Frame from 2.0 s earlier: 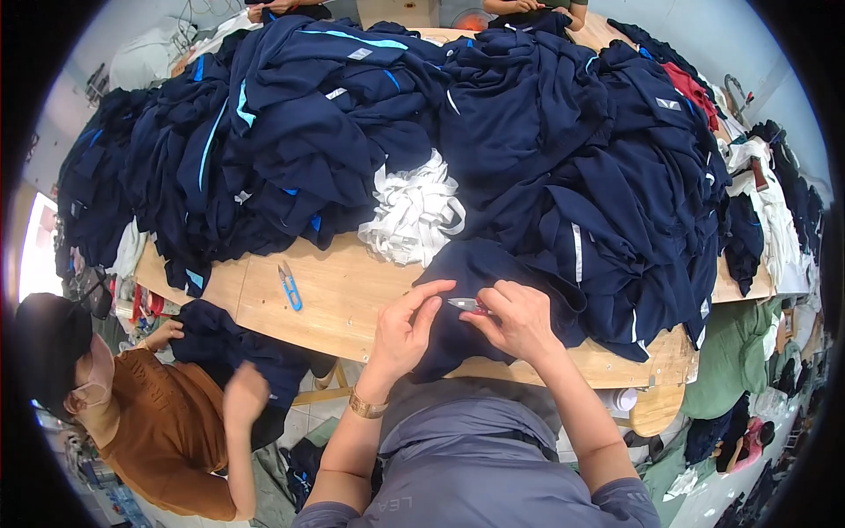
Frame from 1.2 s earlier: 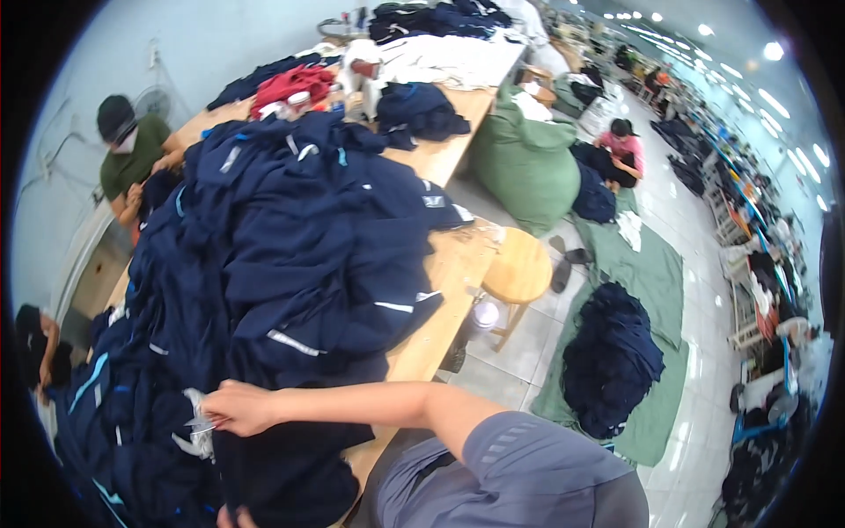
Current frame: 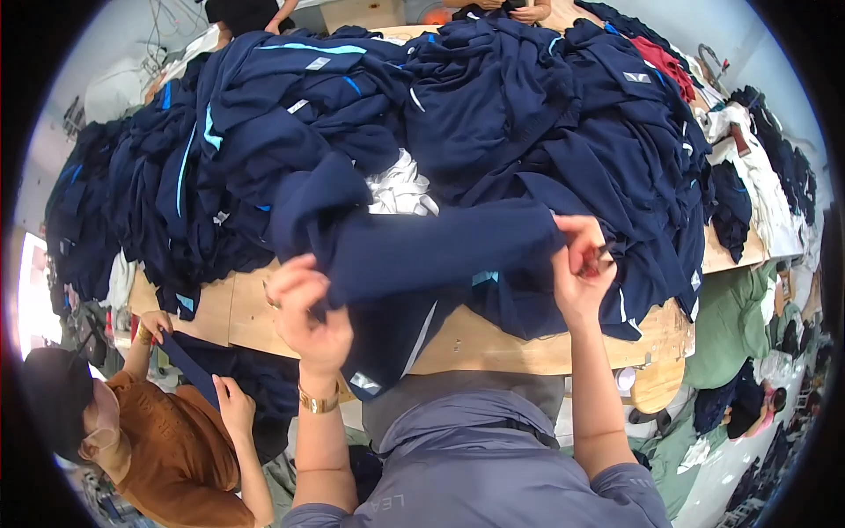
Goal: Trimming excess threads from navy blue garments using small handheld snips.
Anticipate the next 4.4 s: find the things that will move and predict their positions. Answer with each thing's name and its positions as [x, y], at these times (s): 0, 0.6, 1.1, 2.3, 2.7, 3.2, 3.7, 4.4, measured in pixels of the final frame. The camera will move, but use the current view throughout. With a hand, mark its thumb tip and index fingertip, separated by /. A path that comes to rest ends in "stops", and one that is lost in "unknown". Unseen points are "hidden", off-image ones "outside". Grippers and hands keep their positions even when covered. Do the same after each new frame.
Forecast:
red-handled thread snips: [597, 257] [568, 297] [610, 295] [473, 312] [471, 300] [463, 311] [510, 282] [518, 244]
navy garment with white stripes: [416, 264] [426, 308] [425, 306] [424, 303] [428, 305] [432, 305] [425, 302] [426, 295]
left hand: [345, 284]/[332, 281] [369, 296]/[341, 285] [247, 302]/[254, 302] [416, 275]/[420, 286] [426, 275]/[428, 286] [431, 278]/[432, 288] [387, 272]/[397, 279] [440, 291]/[439, 301]
right hand: [554, 245]/[569, 264] [546, 304]/[557, 317] [571, 288]/[587, 310] [444, 310]/[470, 306] [461, 316]/[487, 307] [452, 326]/[483, 313] [487, 289]/[507, 293] [479, 258]/[503, 262]

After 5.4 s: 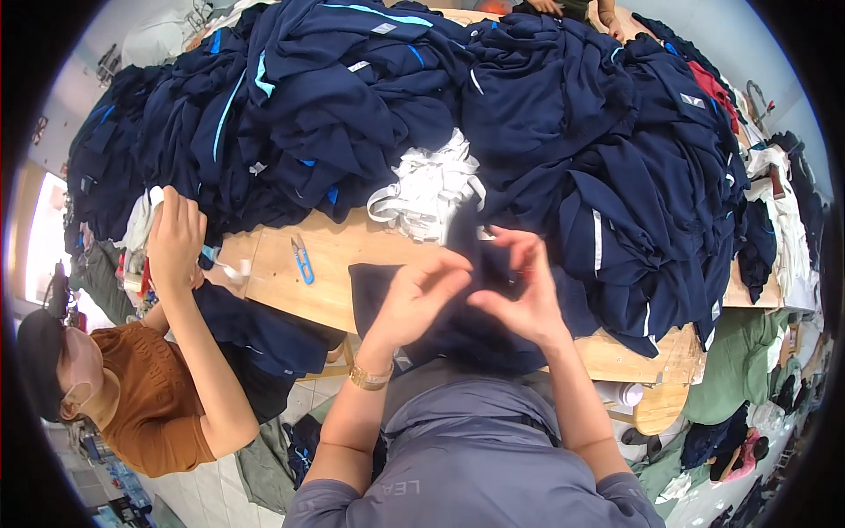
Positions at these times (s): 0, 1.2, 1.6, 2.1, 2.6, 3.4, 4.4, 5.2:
red-handled thread snips: [494, 238] [504, 296] [530, 274] [500, 290] [529, 266] [554, 246] [511, 276] [582, 219]
navy garment with white stripes: [462, 304] [472, 306] [473, 304] [471, 306] [472, 304] [466, 295] [474, 298] [482, 300]
left hand: [460, 277]/[462, 270] [471, 269]/[482, 277] [468, 266]/[476, 276] [471, 269]/[477, 280] [470, 266]/[477, 280] [498, 305]/[500, 288] [416, 258]/[448, 259] [389, 271]/[385, 266]
right hand: [476, 294]/[515, 267] [490, 289]/[503, 283] [505, 285]/[527, 281] [493, 303]/[518, 292] [508, 278]/[527, 282] [515, 248]/[534, 265] [490, 269]/[508, 275] [550, 221]/[570, 238]

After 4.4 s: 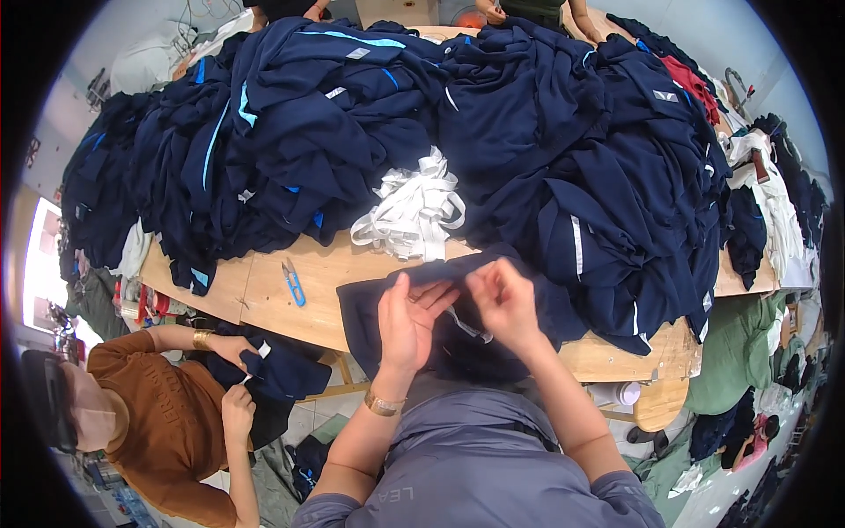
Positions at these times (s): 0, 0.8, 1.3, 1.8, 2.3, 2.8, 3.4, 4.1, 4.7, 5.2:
red-handled thread snips: [491, 286] [560, 225] [552, 223] [495, 286] [489, 285] [514, 248] [533, 255] [456, 298] [563, 295] [536, 291]
navy garment with white stripes: [456, 310] [467, 311] [467, 315] [460, 318] [458, 317] [462, 315] [452, 312] [475, 302] [502, 311] [492, 309]
left hand: [398, 275]/[428, 274] [375, 289]/[371, 284] [468, 258]/[482, 261] [461, 262]/[469, 254] [465, 266]/[473, 259] [462, 262]/[474, 252] [375, 318]/[353, 305] [408, 307]/[412, 302] [486, 307]/[483, 275] [475, 282]/[478, 287]
right hand: [469, 281]/[488, 286] [528, 229]/[549, 244] [526, 232]/[526, 250] [484, 299]/[513, 287] [486, 295]/[514, 288] [490, 272]/[493, 270] [512, 267]/[518, 269] [426, 320]/[439, 299] [534, 296]/[538, 298] [508, 301]/[513, 302]

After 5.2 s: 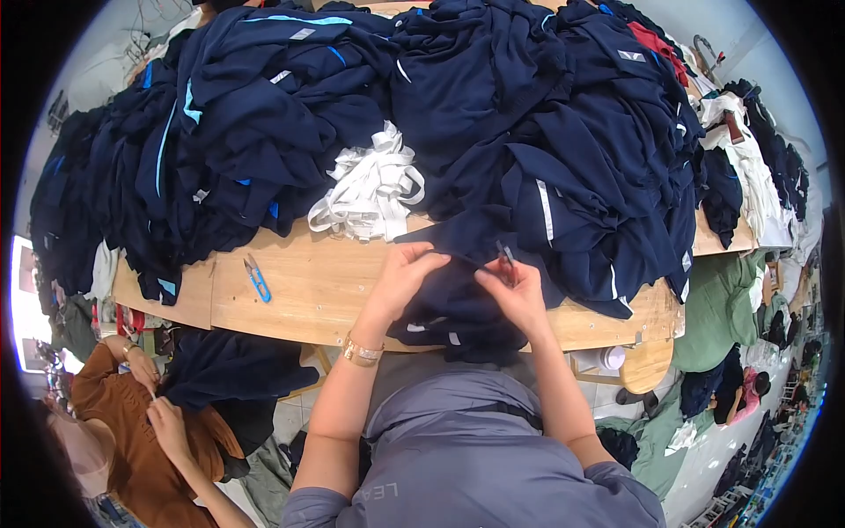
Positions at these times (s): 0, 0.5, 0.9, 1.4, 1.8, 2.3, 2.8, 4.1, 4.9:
red-handled thread snips: [507, 261] [553, 244] [551, 246] [447, 312] [541, 241] [588, 235] [543, 289] [631, 274] [567, 297]
navy garment with white stripes: [462, 284] [463, 277] [451, 275] [452, 258] [465, 275] [462, 272] [442, 277] [450, 280] [450, 282]
left hand: [441, 258]/[444, 262] [376, 274]/[393, 271] [349, 245]/[385, 222] [354, 233]/[386, 213] [406, 212]/[398, 187] [343, 198]/[340, 202] [457, 315]/[446, 273] [431, 264]/[445, 246] [410, 279]/[427, 256]
right hand: [478, 275]/[483, 274] [535, 243]/[526, 246] [528, 243]/[519, 253] [452, 301]/[447, 278] [514, 242]/[510, 252] [564, 230]/[544, 230] [518, 301]/[527, 295] [602, 264]/[588, 263] [554, 285]/[553, 281]

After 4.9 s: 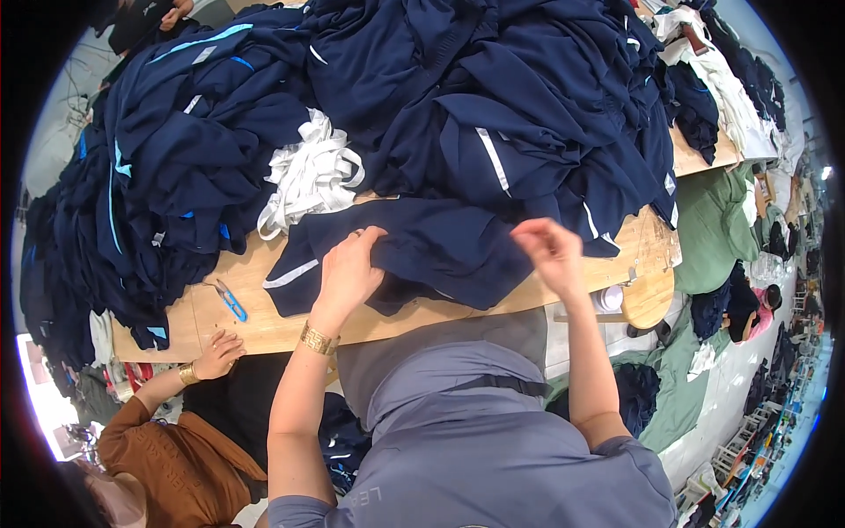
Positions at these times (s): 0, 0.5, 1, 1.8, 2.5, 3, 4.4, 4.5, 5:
red-handled thread snips: [539, 246] [605, 230] [626, 232] [534, 147] [467, 253] [508, 220] [426, 257] [425, 246] [456, 293]
navy garment with white stripes: [416, 253] [399, 256] [236, 89] [169, 63] [169, 63] hidden hidden hidden hidden
navy garment with white stripes: [506, 165] [506, 165] [506, 165] [505, 173] [388, 225] [386, 221] [369, 235] [367, 236] [380, 238]
left hand: [369, 263]/[381, 234] [418, 289]/[437, 237] [104, 87]/[104, 63] [392, 214]/[413, 220] [316, 280]/[292, 267] [297, 277]/[287, 274] [307, 232]/[322, 234] [310, 238]/[314, 239] [362, 259]/[398, 259]
right hand: [522, 235]/[520, 231] [612, 213]/[596, 224] [627, 213]/[609, 225] [521, 145]/[529, 144] [456, 255]/[448, 219] [463, 231]/[467, 239] [410, 251]/[422, 235] [423, 247]/[425, 233] [444, 270]/[444, 261]

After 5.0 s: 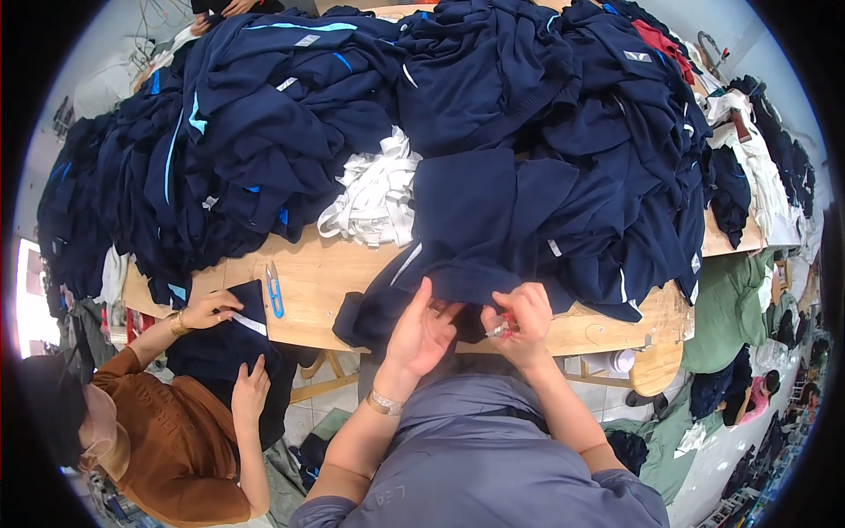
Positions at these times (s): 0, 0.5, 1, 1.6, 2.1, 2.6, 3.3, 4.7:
red-handled thread snips: [500, 329] [488, 295] [554, 291] [503, 311] [484, 288] [487, 287] [465, 363] [484, 293]
left hand: [422, 279]/[453, 287] [427, 280]/[456, 286] [437, 269]/[448, 273] [431, 265]/[448, 276] [429, 272]/[452, 275] [435, 276]/[456, 276] [429, 269]/[445, 279] [433, 276]/[455, 279]
right hand: [493, 306]/[497, 298] [463, 285]/[472, 290] [518, 298]/[512, 314] [483, 324]/[487, 327] [475, 298]/[500, 292] [477, 299]/[500, 294] [458, 360]/[464, 347] [474, 306]/[500, 297]

